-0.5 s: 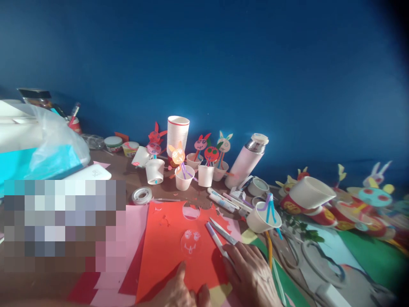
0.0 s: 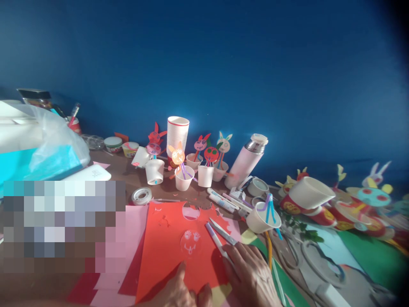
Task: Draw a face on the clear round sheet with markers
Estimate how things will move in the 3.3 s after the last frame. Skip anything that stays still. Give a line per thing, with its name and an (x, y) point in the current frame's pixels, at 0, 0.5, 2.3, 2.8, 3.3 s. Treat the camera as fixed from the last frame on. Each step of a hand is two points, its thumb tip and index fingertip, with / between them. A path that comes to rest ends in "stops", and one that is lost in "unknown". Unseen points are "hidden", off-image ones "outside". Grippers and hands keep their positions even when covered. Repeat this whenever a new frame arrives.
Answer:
black-handled scissors: (223, 234) (223, 234) (223, 234) (237, 245) (244, 249)
right hand: (230, 255)/(223, 252) (228, 254)/(223, 252) (251, 240)/(247, 244) (237, 247)/(236, 246) (251, 256)/(254, 260)

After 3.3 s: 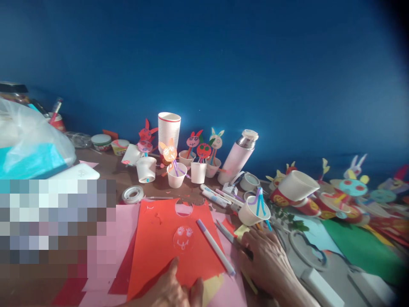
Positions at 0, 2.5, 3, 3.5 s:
black-handled scissors: (235, 242) (226, 232) stops
right hand: (243, 248)/(245, 252) (224, 246)/(225, 252) stops

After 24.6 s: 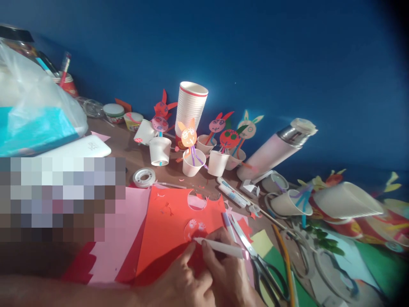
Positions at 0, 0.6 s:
left hand: (210, 287)/(209, 290) outside/(194, 306)

